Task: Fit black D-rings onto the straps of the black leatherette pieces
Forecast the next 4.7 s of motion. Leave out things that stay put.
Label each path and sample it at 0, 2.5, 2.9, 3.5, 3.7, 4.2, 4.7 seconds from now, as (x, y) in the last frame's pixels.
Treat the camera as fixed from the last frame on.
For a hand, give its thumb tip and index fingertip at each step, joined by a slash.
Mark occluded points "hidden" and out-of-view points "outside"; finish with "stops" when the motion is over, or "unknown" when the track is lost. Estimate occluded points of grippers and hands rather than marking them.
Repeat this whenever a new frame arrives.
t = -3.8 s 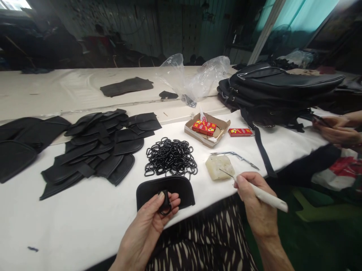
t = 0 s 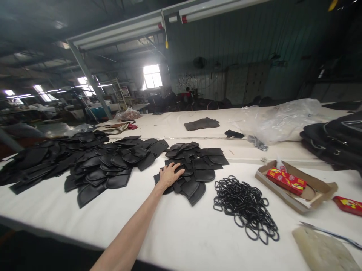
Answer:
black leatherette piece with strap: (214, 157) (217, 154) (217, 154) (219, 150) (219, 148) (225, 179) (225, 182)
pile of black leatherette pieces: (187, 172) (188, 201) stops
left hand: (183, 170)/(181, 165) (209, 151)/(206, 148) (212, 148)/(208, 147) (214, 142)/(211, 142) (214, 143)/(211, 143) (221, 164)/(219, 162) (225, 161)/(223, 161)

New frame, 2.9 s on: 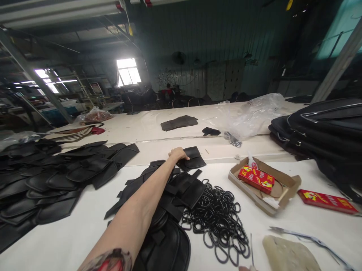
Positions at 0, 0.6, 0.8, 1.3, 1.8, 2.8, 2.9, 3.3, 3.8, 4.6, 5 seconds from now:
black leatherette piece with strap: (192, 158) (191, 156) (190, 154) (197, 189) (197, 194) (145, 212) (145, 212) (145, 212) (146, 212) (149, 237) (148, 244)
left hand: (185, 153)/(182, 151) (185, 147)/(183, 146) (183, 149)/(182, 149) (193, 173)/(191, 170) (195, 169)/(194, 168) (128, 189)/(130, 186) (123, 192)/(123, 196) (123, 216)/(122, 235) (128, 213)/(138, 200) (138, 212)/(129, 219) (142, 216)/(137, 220)

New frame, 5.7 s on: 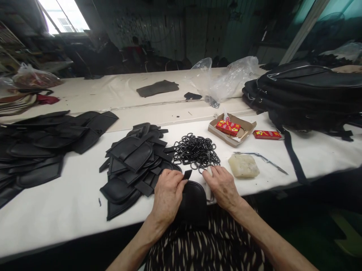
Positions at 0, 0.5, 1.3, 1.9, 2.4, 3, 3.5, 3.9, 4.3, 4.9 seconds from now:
white-handled awl: (209, 188) (206, 184) (210, 194) (208, 202) (211, 186) (215, 170) (197, 229) (203, 215) (198, 209) (201, 206)
black leatherette piece with strap: (191, 203) (191, 205) (194, 206) (195, 208) (197, 207) (197, 189) (192, 189) stops
black D-ring: hidden (200, 170) (202, 174) (198, 181) (195, 181) hidden hidden hidden hidden hidden
left hand: (184, 178)/(186, 184) (187, 179)/(184, 191) (197, 181)/(200, 186) (196, 183)/(200, 180) (195, 184)/(197, 180) (190, 181)/(193, 196) (190, 184)/(193, 189) (192, 185)/(196, 190) (187, 184)/(194, 187) (193, 189)/(196, 197)
right hand: (208, 174)/(206, 176) (208, 171)/(204, 175) (208, 180)/(202, 181) (204, 190)/(198, 192) (198, 181)/(202, 178) (199, 166)/(206, 166) (190, 212)/(188, 225) (196, 198)/(197, 201) (194, 195)/(196, 197) (196, 192)/(198, 196)

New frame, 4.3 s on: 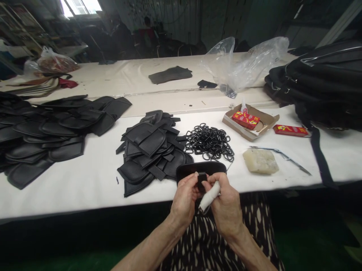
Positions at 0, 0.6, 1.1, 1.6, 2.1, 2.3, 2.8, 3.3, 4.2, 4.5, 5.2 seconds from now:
white-handled awl: (210, 196) (213, 194) (212, 194) (211, 192) (211, 204) (210, 211) (207, 213) (206, 213) (203, 206) (202, 209) (272, 234)
left hand: (200, 172)/(206, 175) (206, 177)/(209, 186) (207, 175)/(209, 184) (207, 174)/(208, 183) (204, 172)/(210, 178) stops
right hand: (207, 183)/(208, 185) (208, 181)/(211, 184) (209, 181)/(210, 184) (208, 179)/(210, 184) (213, 189)/(207, 187) (211, 198)/(205, 195) (210, 199)/(201, 197) (210, 199)/(201, 199) (205, 193)/(200, 194) (207, 195)/(199, 198) (244, 222)/(242, 200)

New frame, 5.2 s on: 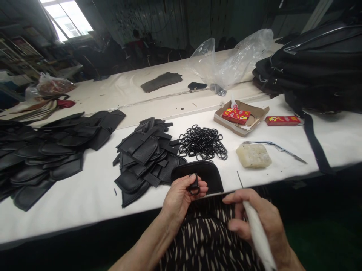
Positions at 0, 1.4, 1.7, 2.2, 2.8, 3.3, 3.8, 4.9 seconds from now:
white-handled awl: (257, 232) (295, 172) (292, 172) (302, 183) (245, 183) (240, 186) (260, 198) (210, 202)
black leatherette piece with strap: (197, 177) (202, 166) (202, 167) (202, 171) (201, 171) (201, 171) (201, 172) (199, 173)
black D-ring: (193, 190) (202, 180) (202, 181) (204, 183) (202, 184) (202, 184) (201, 183) hidden
left hand: (197, 175)/(201, 179) (202, 172)/(206, 171) (202, 172)/(206, 171) (202, 172)/(208, 173) (202, 174)/(209, 174) (202, 172)/(209, 175) (201, 171)/(206, 175) (203, 173)/(204, 177)
right hand: (229, 222)/(231, 199) (272, 158)/(273, 166) (269, 158)/(271, 166) (274, 168)/(272, 174) (227, 174)/(227, 179) (220, 182)/(221, 182) (232, 181)/(232, 179) (205, 189)/(198, 187)

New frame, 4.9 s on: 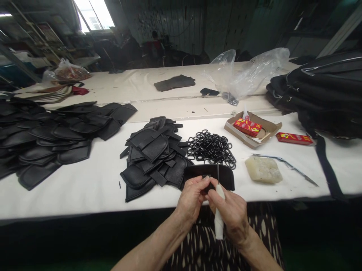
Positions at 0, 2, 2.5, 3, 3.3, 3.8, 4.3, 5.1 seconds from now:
white-handled awl: (219, 209) (252, 224) (246, 191) (216, 179) (228, 175) (223, 181) (217, 188) (223, 178)
black leatherette piece with strap: (150, 143) (152, 146) (167, 175) (205, 204) (209, 201) (208, 199) (206, 200) (212, 200)
black D-ring: hidden hidden hidden (213, 166) (220, 165) (214, 167) (210, 173) (210, 177)
left hand: (214, 178)/(214, 183) (163, 127)/(161, 127) (178, 150)/(171, 154) (207, 176)/(207, 180) (208, 175)/(209, 179) (213, 177)/(213, 182) (207, 178)/(210, 166) (207, 179)/(209, 175)
right hand: (213, 196)/(206, 192) (238, 214)/(237, 203) (241, 186)/(235, 178) (218, 171)/(212, 173) (226, 170)/(220, 169) (223, 174)/(214, 172) (212, 183)/(207, 182) (213, 178)/(217, 175)

